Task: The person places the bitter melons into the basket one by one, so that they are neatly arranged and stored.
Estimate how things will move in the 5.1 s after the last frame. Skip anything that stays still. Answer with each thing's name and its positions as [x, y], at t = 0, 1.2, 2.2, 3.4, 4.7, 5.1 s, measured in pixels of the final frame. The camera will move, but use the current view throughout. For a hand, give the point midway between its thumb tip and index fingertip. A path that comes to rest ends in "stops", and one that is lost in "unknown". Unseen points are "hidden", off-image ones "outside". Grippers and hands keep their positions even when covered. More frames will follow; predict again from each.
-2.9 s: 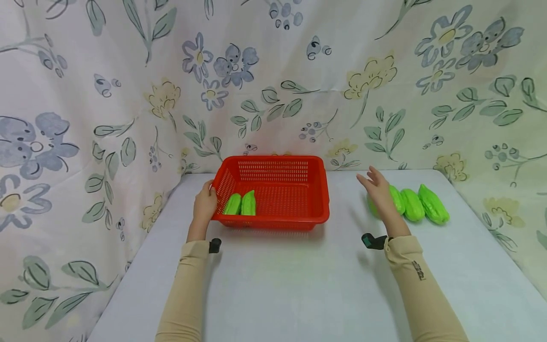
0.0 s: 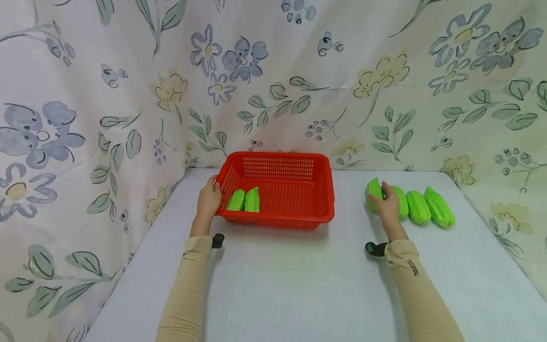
green bitter melon: [374, 195] [379, 188] [366, 170] [335, 160] [302, 164] [292, 167]
right hand: [378, 188] [384, 183] [370, 166] [337, 156] [300, 160] [290, 162]

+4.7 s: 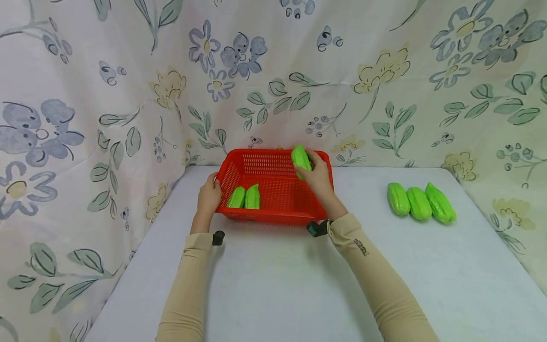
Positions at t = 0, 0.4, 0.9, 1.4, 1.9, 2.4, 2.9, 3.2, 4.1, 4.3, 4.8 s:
green bitter melon: [302, 161] [291, 164] [280, 169] [273, 176] [268, 185] [267, 192] [268, 197] stops
right hand: [300, 157] [290, 159] [278, 163] [271, 170] [267, 177] [266, 183] stops

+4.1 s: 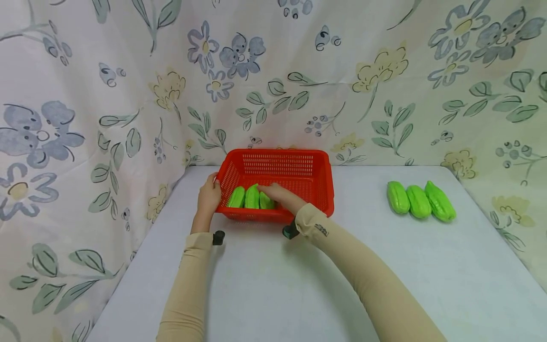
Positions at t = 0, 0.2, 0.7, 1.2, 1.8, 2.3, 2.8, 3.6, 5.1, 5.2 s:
right hand: [263, 187] [263, 185] [263, 186] [266, 186] [272, 179] [277, 170] [287, 165] [318, 156] [400, 172] [401, 175]

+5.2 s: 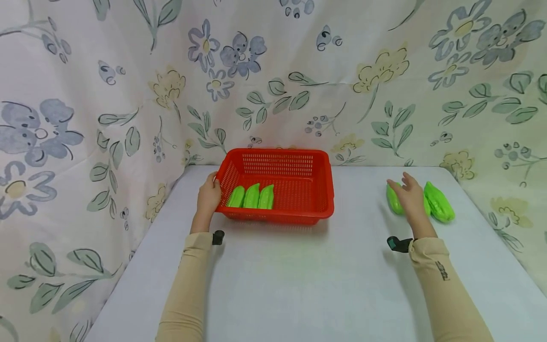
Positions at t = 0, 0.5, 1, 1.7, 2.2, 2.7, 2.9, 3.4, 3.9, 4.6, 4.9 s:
green bitter melon: [395, 199] [396, 197] [396, 194] [394, 193] [395, 190] [391, 178] [388, 174] [379, 165] [366, 157] [339, 149] [328, 149]
right hand: [401, 175] [401, 178] [400, 183] [399, 189] [402, 184] [398, 174] [395, 169] [386, 160] [372, 152] [344, 144] [332, 145]

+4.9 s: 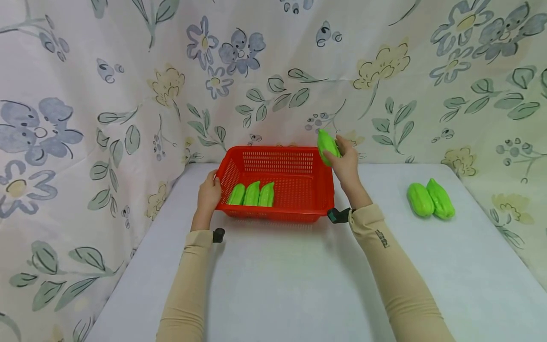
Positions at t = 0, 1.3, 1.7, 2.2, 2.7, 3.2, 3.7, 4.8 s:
green bitter melon: [327, 146] [290, 166] [287, 175] [284, 185] [283, 190] [282, 194] stops
right hand: [332, 143] [291, 161] [287, 169] [282, 176] [280, 181] [279, 185] [278, 183] [289, 176]

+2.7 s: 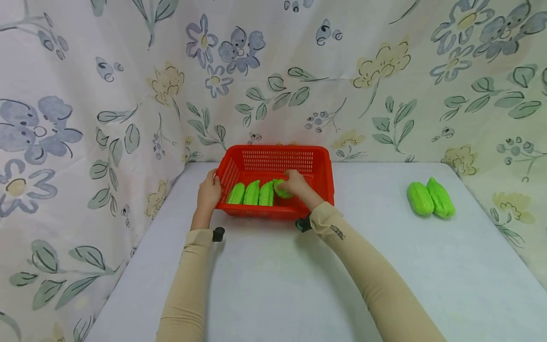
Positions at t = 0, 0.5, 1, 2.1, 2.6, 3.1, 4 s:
right hand: [280, 180] [279, 184] [278, 182] [289, 175] [297, 166] [319, 157] [375, 158]

